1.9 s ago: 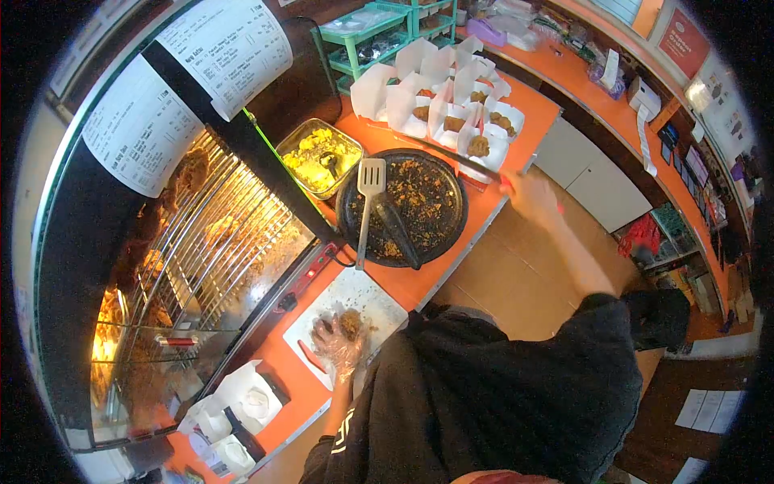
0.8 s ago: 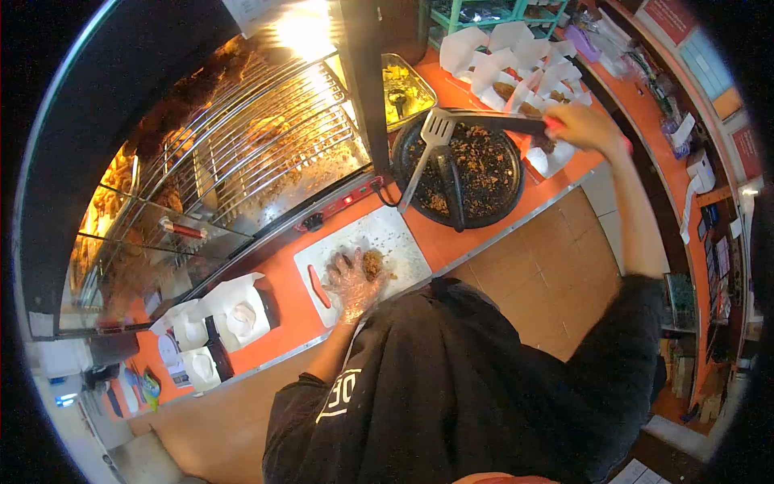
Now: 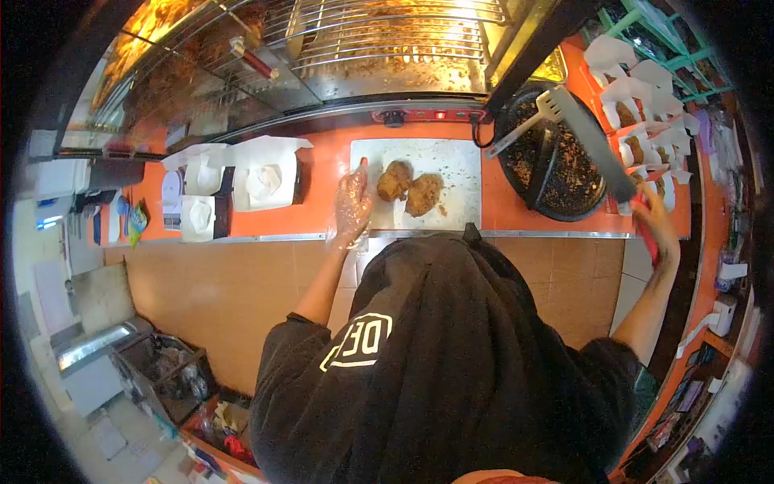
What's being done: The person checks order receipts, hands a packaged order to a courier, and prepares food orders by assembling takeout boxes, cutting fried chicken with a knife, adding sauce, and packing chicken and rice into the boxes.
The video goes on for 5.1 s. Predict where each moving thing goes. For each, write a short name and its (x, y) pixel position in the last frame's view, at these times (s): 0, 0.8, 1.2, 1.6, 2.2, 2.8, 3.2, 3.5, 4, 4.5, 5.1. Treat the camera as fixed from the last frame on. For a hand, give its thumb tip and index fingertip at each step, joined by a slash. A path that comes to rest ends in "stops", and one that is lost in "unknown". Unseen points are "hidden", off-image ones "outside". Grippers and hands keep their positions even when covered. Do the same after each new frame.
long knife with red handle: (613, 173) (421, 188) (418, 187) (416, 195) (412, 206) (431, 174) (432, 177) (425, 179) (433, 170) (475, 197) (493, 196)
fried chicken piece: (394, 180) (394, 180) (394, 180) (394, 180) (394, 180) (394, 180) (394, 180) (394, 180) (394, 180) (390, 169) (340, 169)
left hand: (380, 192)/(367, 165) (377, 147)/(371, 152) (378, 151)/(376, 159) (376, 157)/(372, 155) (369, 166)/(363, 167) (381, 127)/(376, 131) (386, 131)/(379, 131) (379, 145)/(373, 144) (383, 134)/(377, 128) (412, 214)/(429, 195) (348, 180)/(334, 165)
right hand: (628, 200)/(626, 192) (436, 198)/(445, 194) (438, 200)/(443, 197) (432, 216)/(438, 212) (431, 213)/(433, 206) (446, 187)/(455, 184) (443, 188)/(452, 184) (437, 193)/(447, 188) (444, 181)/(454, 178) (500, 226)/(504, 221) (503, 233)/(506, 242)

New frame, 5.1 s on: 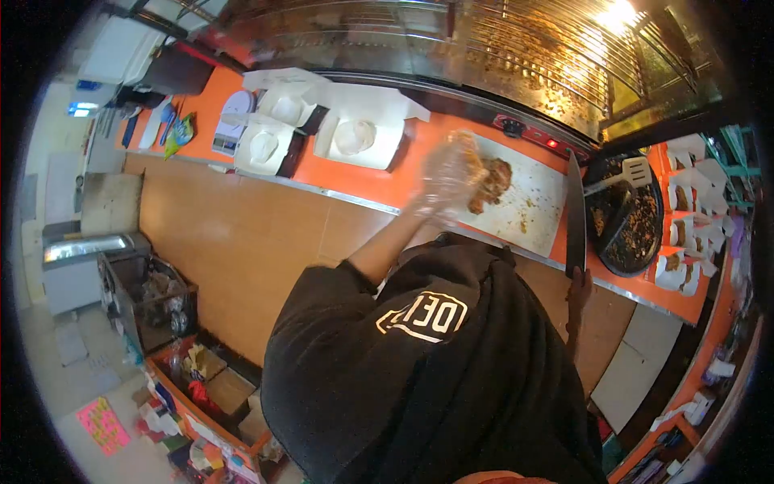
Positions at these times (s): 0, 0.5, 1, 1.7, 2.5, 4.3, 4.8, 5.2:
long knife with red handle: (577, 232) (536, 208) (558, 222) (553, 219) (521, 191) (533, 190) (535, 190) (559, 215)
fried chicken piece: (466, 155) (282, 86) (302, 111) stops
fried chicken piece: (491, 184) (491, 184) (492, 180) (422, 150) (272, 158) stops
fried chicken piece: hidden hidden hidden hidden hidden (694, 57) (677, 47) (636, 134)
left hand: (475, 169)/(469, 149) (285, 98)/(282, 82) (458, 195)/(491, 184) (427, 156)/(424, 142) (393, 145)/(398, 129) (648, 106)/(662, 85) unknown
right hand: (576, 268)/(573, 276) (551, 243)/(550, 251) (565, 251)/(564, 265) (560, 253)/(558, 262) (538, 221)/(544, 215) (554, 224)/(559, 211) (556, 222)/(560, 211) (576, 253)/(574, 245)

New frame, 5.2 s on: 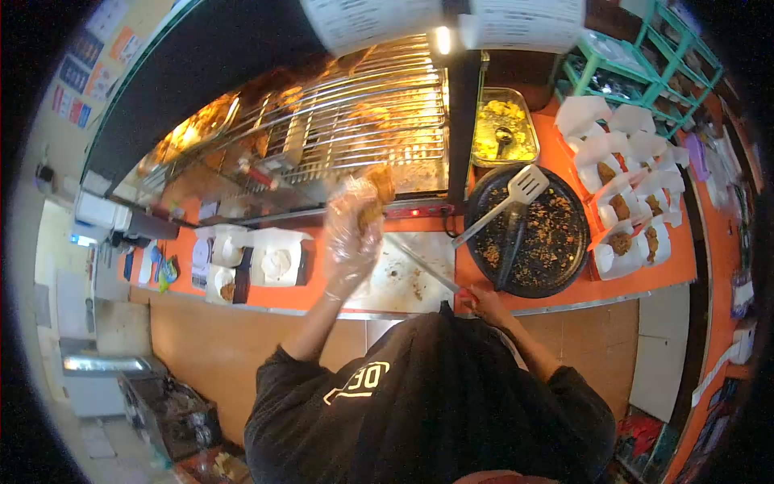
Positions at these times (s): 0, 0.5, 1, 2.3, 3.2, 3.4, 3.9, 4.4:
long knife with red handle: (437, 273) (414, 280) (388, 281) (389, 278) (426, 263) (408, 270) (391, 278) (408, 280)
fried chicken piece: (376, 191) (387, 281) (387, 281) (387, 281) (408, 278) (389, 269) (397, 275) (397, 275)
left hand: (375, 218)/(375, 198) (369, 285)/(363, 274) (386, 239)/(380, 244) (405, 249)/(397, 256) (413, 295)/(410, 268) (400, 271)/(370, 251) (384, 243)/(381, 245) (379, 243)/(374, 246)
right hand: (468, 299)/(466, 292) (457, 298)/(462, 291) (420, 287)/(430, 285) (421, 287)/(430, 284) (461, 284)/(473, 284) (447, 291)/(458, 291) (422, 286)/(432, 283) (433, 293)/(444, 286)

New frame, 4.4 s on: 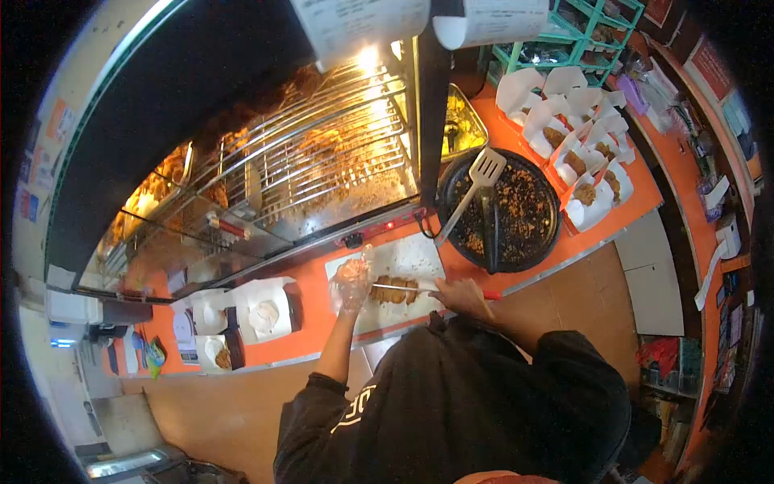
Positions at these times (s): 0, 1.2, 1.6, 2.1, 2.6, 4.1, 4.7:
long knife with red handle: (417, 289) (366, 393) hidden hidden hidden hidden hidden
left hand: (367, 264)/(362, 269) (303, 481)/(298, 475) outside outside outside stops
right hand: (433, 296)/(441, 286) outside outside outside outside outside outside

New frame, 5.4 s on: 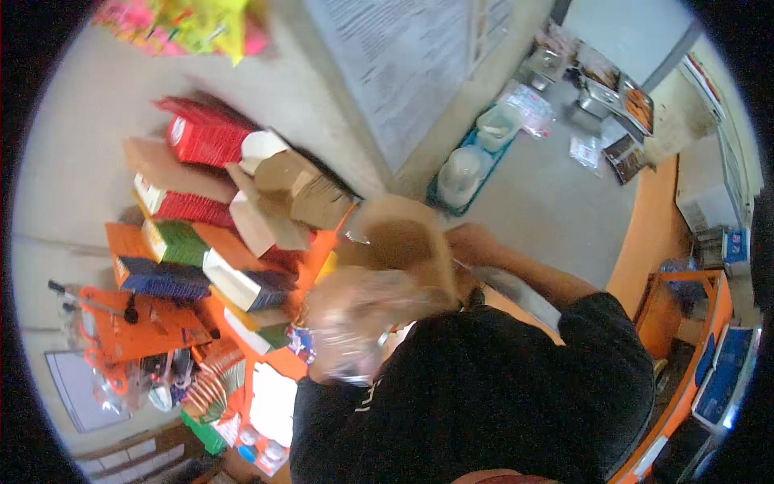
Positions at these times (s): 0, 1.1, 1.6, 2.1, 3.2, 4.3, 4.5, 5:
brown paper takeout box: (397, 254) (511, 216) (511, 216) (511, 216) (511, 216) (511, 216) (511, 216) (565, 321)
plastic tub of green seasoning: (497, 126) (515, 114) (514, 130) (514, 123) stops
clear plastic lid: (498, 121) (486, 113) (509, 146) (513, 151) (516, 124) (518, 101) (522, 105) (630, 233)
small white spoon: hidden hidden hidden (511, 141) (528, 216) (529, 125) hidden hidden
left hand: (405, 295)/(408, 285) (514, 123)/(476, 98) (529, 152)/(505, 116) (532, 160)/(510, 121) (526, 123)/(505, 106) (525, 123)/(494, 86) (526, 131)/(495, 90) (661, 322)/(674, 285)
right hand: (447, 243)/(446, 234) (498, 117)/(499, 119) (519, 130)/(521, 128) (510, 141)/(515, 143) (536, 218)/(539, 216) (540, 120)/(539, 132) (521, 165)/(532, 170) (562, 352)/(562, 346)

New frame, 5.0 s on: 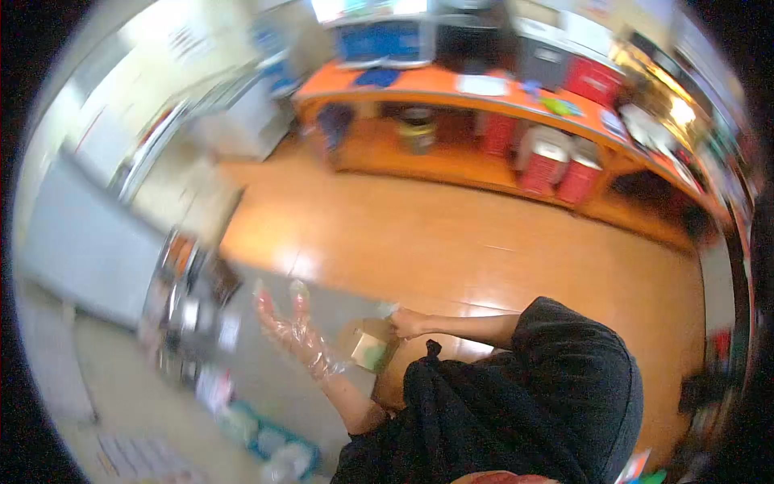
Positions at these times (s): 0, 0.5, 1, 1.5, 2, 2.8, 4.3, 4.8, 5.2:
fried chicken piece: hidden (687, 172) (687, 172) (687, 172) (687, 172) (698, 174) (696, 166) (689, 162) (668, 166)
brown paper takeout box: (369, 346) (638, 272) (691, 256) (712, 247) (709, 198) (699, 172) (698, 164) (692, 160) (673, 160)
left hand: (301, 299)/(264, 296) (658, 220)/(651, 196) (688, 182)/(686, 167) (702, 181)/(698, 170) (693, 174)/(691, 170) (706, 164)/(700, 160) (700, 166)/(697, 164) (694, 168)/(693, 168) (678, 169)/(675, 169)
right hand: (400, 333)/(396, 332) (650, 283)/(646, 284) (697, 264)/(695, 267) (716, 252)/(715, 253) (715, 201)/(715, 203) (704, 175)/(703, 176) (702, 168)/(700, 165) (696, 164)/(694, 160) (681, 156)/(679, 158)

